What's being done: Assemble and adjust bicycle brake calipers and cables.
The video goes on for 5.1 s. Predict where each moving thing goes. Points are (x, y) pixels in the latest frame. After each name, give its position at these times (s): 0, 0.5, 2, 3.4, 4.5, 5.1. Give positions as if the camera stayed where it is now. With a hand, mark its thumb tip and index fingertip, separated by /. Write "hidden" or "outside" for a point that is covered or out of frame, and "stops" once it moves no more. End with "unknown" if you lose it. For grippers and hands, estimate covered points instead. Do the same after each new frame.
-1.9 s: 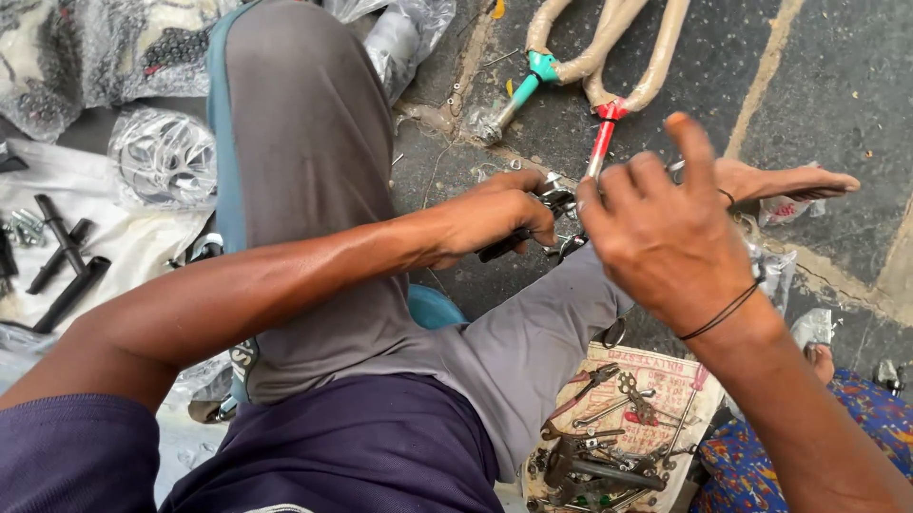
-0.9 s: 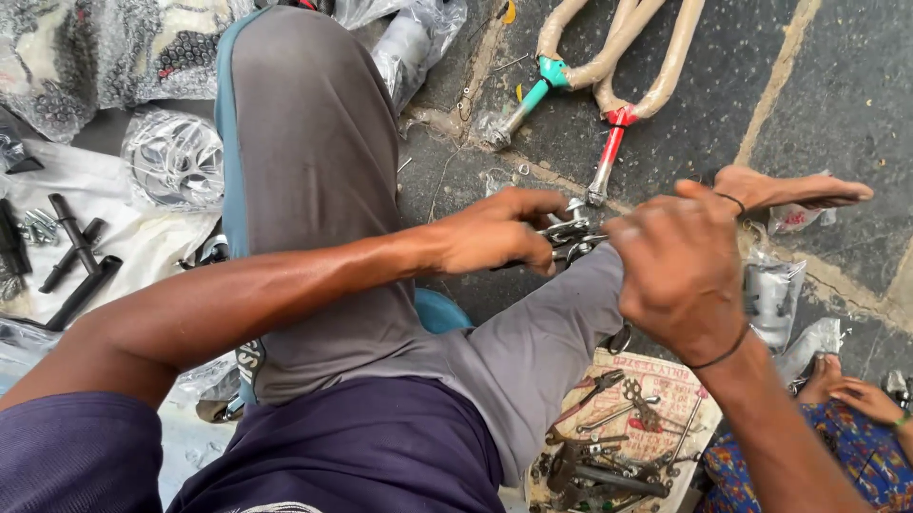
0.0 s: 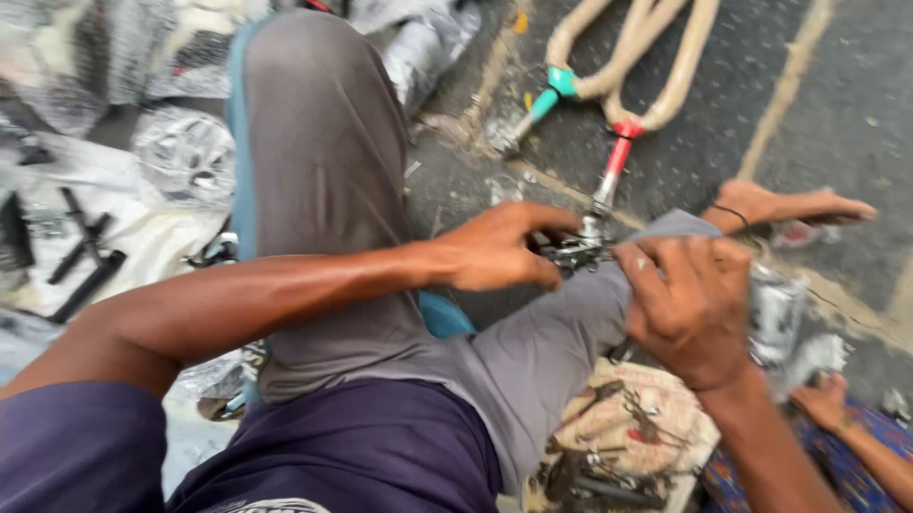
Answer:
black bicycle brake caliper: (569, 249) (594, 227) (612, 242) (526, 309) (486, 330) (420, 337)
small silver wrench: (611, 252) (633, 258) hidden hidden hidden hidden
left hand: (563, 282)/(587, 226) (601, 251)/(599, 229) (595, 253)/(625, 230) (531, 281)/(544, 309) (486, 357)/(511, 306) (442, 364)/(443, 342)
right hand: (637, 274)/(623, 245) (623, 251)/(594, 264) (625, 274)/(591, 274) (544, 307)/(557, 276) (514, 346)/(507, 347) (460, 343)/(483, 337)

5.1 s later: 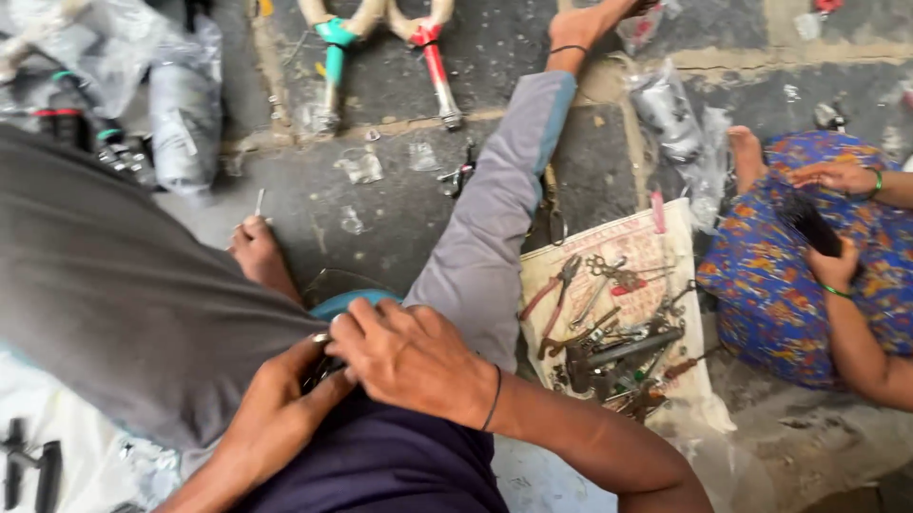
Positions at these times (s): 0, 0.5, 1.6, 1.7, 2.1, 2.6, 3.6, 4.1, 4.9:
black bicycle brake caliper: (320, 365) (324, 353) (341, 367) (340, 366) (337, 368) (357, 358) (353, 356) (364, 355) (343, 357)
small silver wrench: hidden hidden (389, 310) (399, 287) (358, 332) (369, 328) (407, 371) (377, 331) (382, 330)
left hand: (352, 377)/(352, 354) (340, 370)/(343, 335) (320, 300)/(369, 336) (325, 297)/(370, 338) (325, 298)/(372, 341) (344, 306)/(382, 347) (343, 305)/(382, 345) (358, 312)/(388, 353) (322, 312)/(368, 335)
right hand: (336, 355)/(354, 337) (342, 345)/(350, 331) (384, 323)/(380, 310) (397, 312)/(392, 296) (353, 340)/(354, 327) (395, 320)/(372, 309) (412, 373)/(424, 372) (400, 318)/(374, 307) (381, 334)/(396, 321)

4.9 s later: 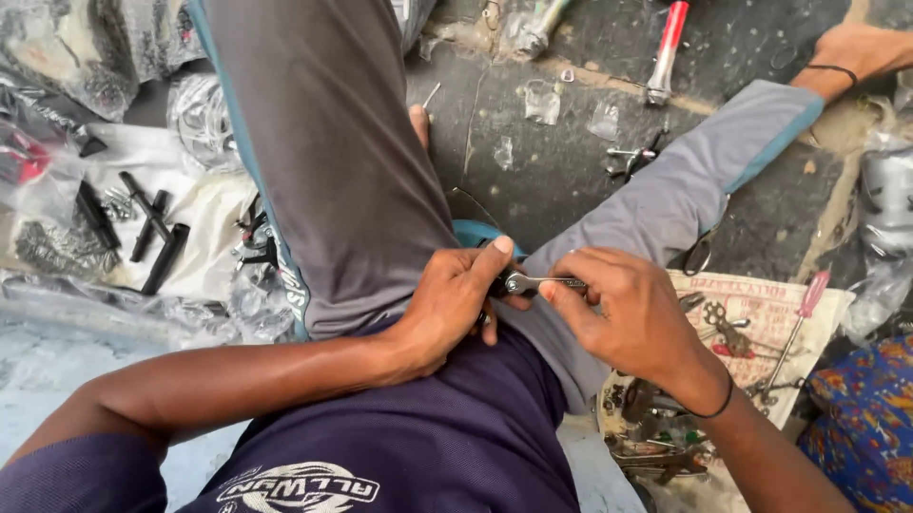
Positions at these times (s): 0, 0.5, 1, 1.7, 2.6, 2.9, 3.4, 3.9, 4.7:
black bicycle brake caliper: (496, 289) (503, 282) (510, 284) (465, 254) (452, 285) (457, 334) (469, 310) (484, 287) (498, 295)
small silver wrench: (549, 284) (551, 294) (535, 291) (497, 261) (479, 302) (473, 316) (489, 275) (525, 281) (535, 288)
left hand: (503, 239)/(525, 280) (508, 232)/(531, 278) (511, 229)/(534, 274) (476, 258)/(486, 218) (499, 296)/(497, 330) (487, 233)/(507, 301) (481, 207)/(512, 261) (479, 205)/(490, 266) (500, 221)/(518, 274)
right hand: (548, 287)/(567, 282) (567, 287)/(564, 302) (525, 294)/(521, 317) (501, 301)/(481, 259) (480, 328)/(471, 317) (482, 327)/(499, 313) (505, 297)/(513, 280) (510, 288)/(521, 263) (527, 295)/(539, 274)

